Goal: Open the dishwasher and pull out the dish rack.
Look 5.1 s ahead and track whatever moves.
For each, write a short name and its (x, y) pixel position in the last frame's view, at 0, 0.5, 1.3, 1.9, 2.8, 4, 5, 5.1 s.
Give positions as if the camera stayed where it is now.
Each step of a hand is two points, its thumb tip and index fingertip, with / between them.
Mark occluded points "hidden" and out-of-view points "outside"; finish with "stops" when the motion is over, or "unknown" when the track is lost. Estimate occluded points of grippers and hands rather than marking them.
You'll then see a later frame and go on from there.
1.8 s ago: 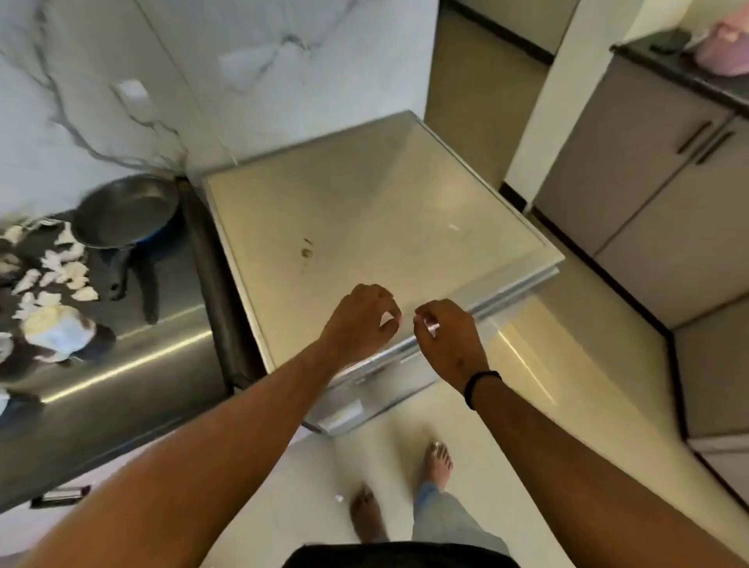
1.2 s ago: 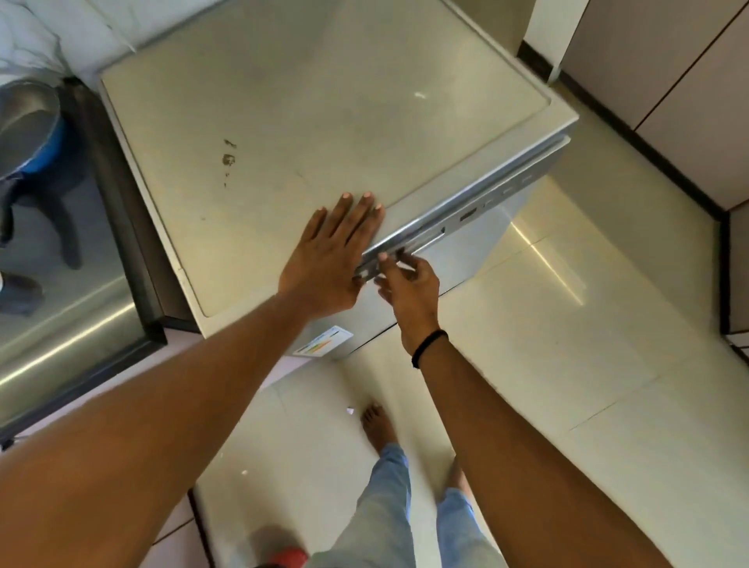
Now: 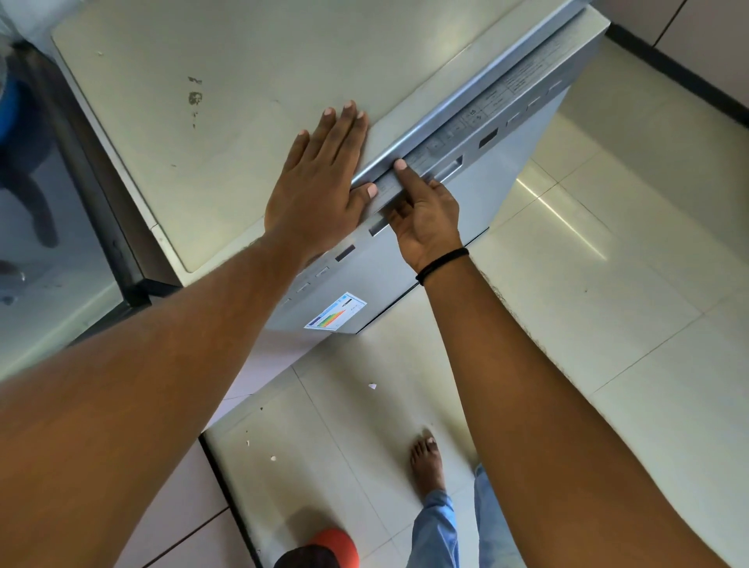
silver dishwasher door: (445, 199) (450, 248) (513, 314) (530, 342) (509, 353) (482, 342) (470, 340) (478, 341)
left hand: (368, 180)/(355, 115) (371, 184)/(357, 116) (475, 354)/(464, 327) (535, 434)/(524, 403) (552, 457)/(546, 449) (539, 453)/(546, 423) (530, 442)/(541, 421) (538, 440)/(546, 414)
right hand: (393, 173)/(398, 173) (445, 229)/(459, 234) (526, 322)/(580, 314) (575, 395)/(638, 380) (571, 425)/(627, 407) (556, 429)/(598, 407) (566, 424)/(588, 410) (571, 421)/(590, 409)

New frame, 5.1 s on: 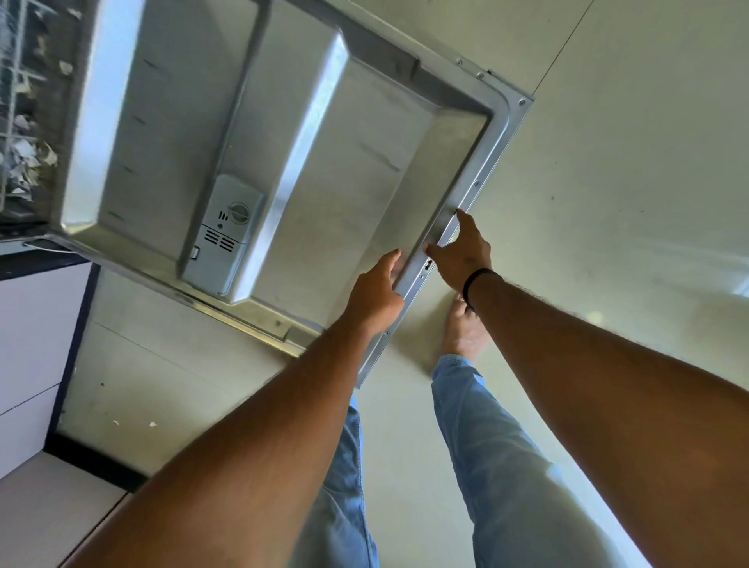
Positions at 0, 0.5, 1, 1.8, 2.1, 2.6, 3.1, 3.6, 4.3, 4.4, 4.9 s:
wire dish rack with tines and basket: (14, 117) (14, 117) (14, 117) outside (14, 41) (91, 81) (203, 128) (211, 135) (224, 173) stops
left hand: (384, 297)/(395, 249) (235, 232)/(234, 189) outside (2, 179)/(5, 159) (51, 211)/(69, 194) (164, 276)/(189, 278) (278, 325)/(292, 325) (300, 318)/(306, 324) (35, 199)/(32, 182) outside outside
right hand: (431, 243)/(460, 210) (245, 171)/(281, 135) outside outside (1, 137)/(19, 137) (169, 216)/(181, 219) (306, 282)/(310, 287) (320, 290)/(325, 297) (28, 178)/(58, 154) outside outside

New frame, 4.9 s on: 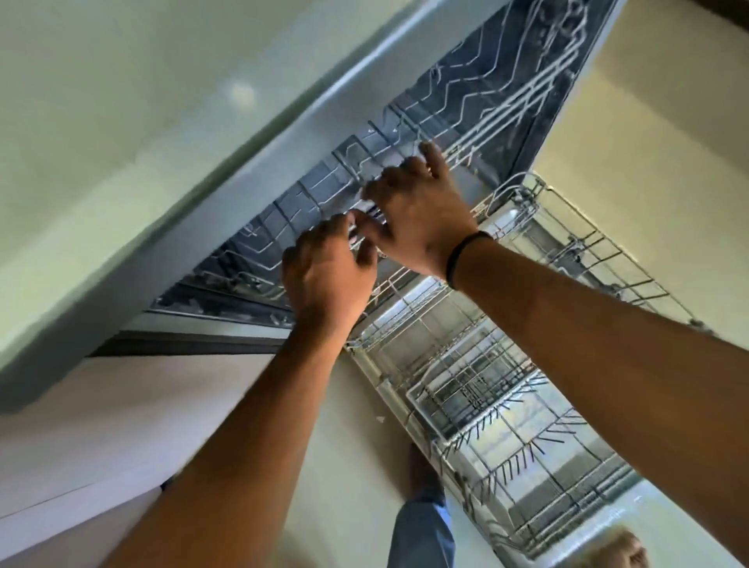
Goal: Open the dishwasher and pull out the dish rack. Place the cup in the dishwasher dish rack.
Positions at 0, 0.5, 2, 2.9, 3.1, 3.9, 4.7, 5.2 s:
wire dish rack with spray arm: (351, 164) (361, 170) (423, 228) (461, 251) (472, 256) (572, 349) stops
left hand: (363, 238)/(353, 221) (389, 247)/(381, 246) (380, 251)/(358, 226) (395, 286)/(390, 253) (400, 295)/(395, 261) (471, 369)/(444, 331) (552, 502)/(512, 439) outside
right hand: (351, 213)/(374, 195) (385, 209)/(416, 229) (531, 363)/(576, 394) (593, 415)/(639, 447) (604, 426)/(654, 459) outside outside unknown

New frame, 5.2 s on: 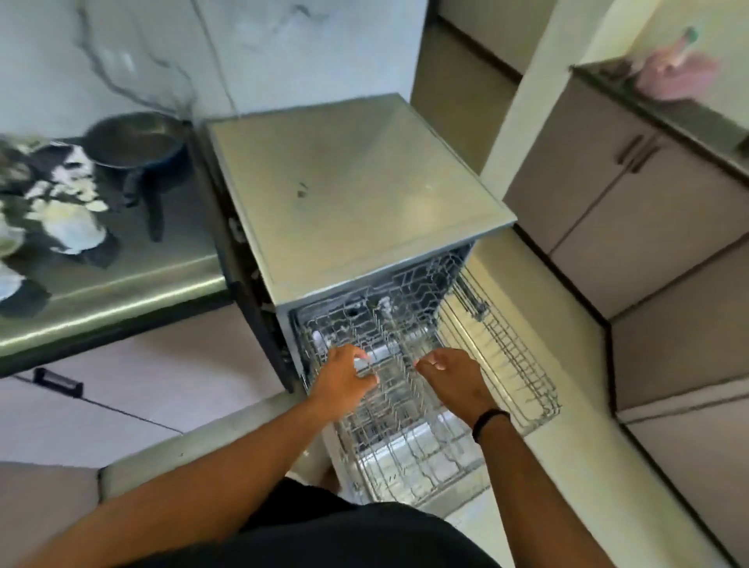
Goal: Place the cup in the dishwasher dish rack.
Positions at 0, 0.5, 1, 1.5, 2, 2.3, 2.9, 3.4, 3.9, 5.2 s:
white cup with orange motif: (70, 225) (70, 225) (70, 225) (70, 225) (67, 220) (78, 221) outside outside (207, 211) (410, 326)
left hand: (377, 376)/(367, 357) (286, 352)/(272, 340) (99, 309)/(84, 304) (22, 246)/(10, 238) (63, 216)/(38, 191) (75, 221)/(63, 197) outside outside (180, 196)/(202, 215) (405, 322)/(403, 318)
right hand: (421, 363)/(434, 381) (293, 336)/(309, 353) (96, 309)/(108, 316) (47, 262)/(42, 256) (58, 228)/(63, 204) (72, 234)/(65, 209) outside outside (186, 195)/(209, 199) (410, 316)/(415, 331)

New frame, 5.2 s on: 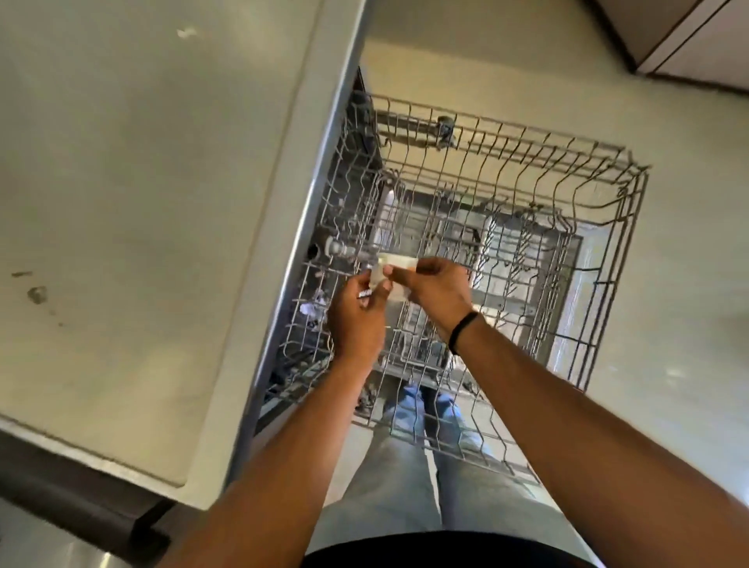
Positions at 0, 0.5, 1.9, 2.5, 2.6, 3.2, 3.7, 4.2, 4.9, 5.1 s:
white cup with orange motif: (394, 275) (376, 250) (382, 243) stops
white cup with yellow motif: outside outside outside outside outside outside outside outside (289, 368) (420, 308)
left hand: (384, 281)/(376, 272) (367, 258)/(369, 254) (384, 285)/(372, 273) (150, 457)/(134, 448) (64, 521)/(45, 511) outside outside outside (355, 418)/(260, 350) (462, 346)/(394, 293)
right hand: (382, 269)/(404, 271) (374, 248)/(383, 256) (403, 273)/(399, 281) (158, 412)/(154, 423) (61, 480)/(60, 487) outside outside outside (313, 312)/(316, 343) (440, 305)/(450, 296)

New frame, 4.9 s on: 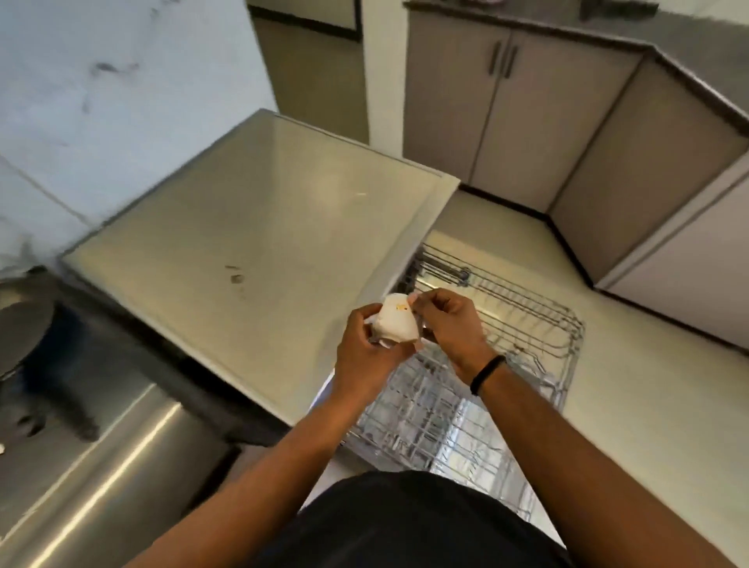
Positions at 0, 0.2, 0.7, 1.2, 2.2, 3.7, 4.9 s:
white cup with yellow motif: (396, 319) (449, 333) (449, 336) (441, 340) (448, 337) hidden hidden
left hand: (422, 345)/(384, 308) (468, 357)/(434, 325) (458, 354)/(437, 337) (443, 355)/(428, 348) (398, 357)/(389, 350) outside outside
right hand: (412, 299)/(411, 311) (460, 332)/(463, 338) (443, 329)/(451, 349) (432, 334)/(445, 350) (488, 306)/(488, 316) outside outside

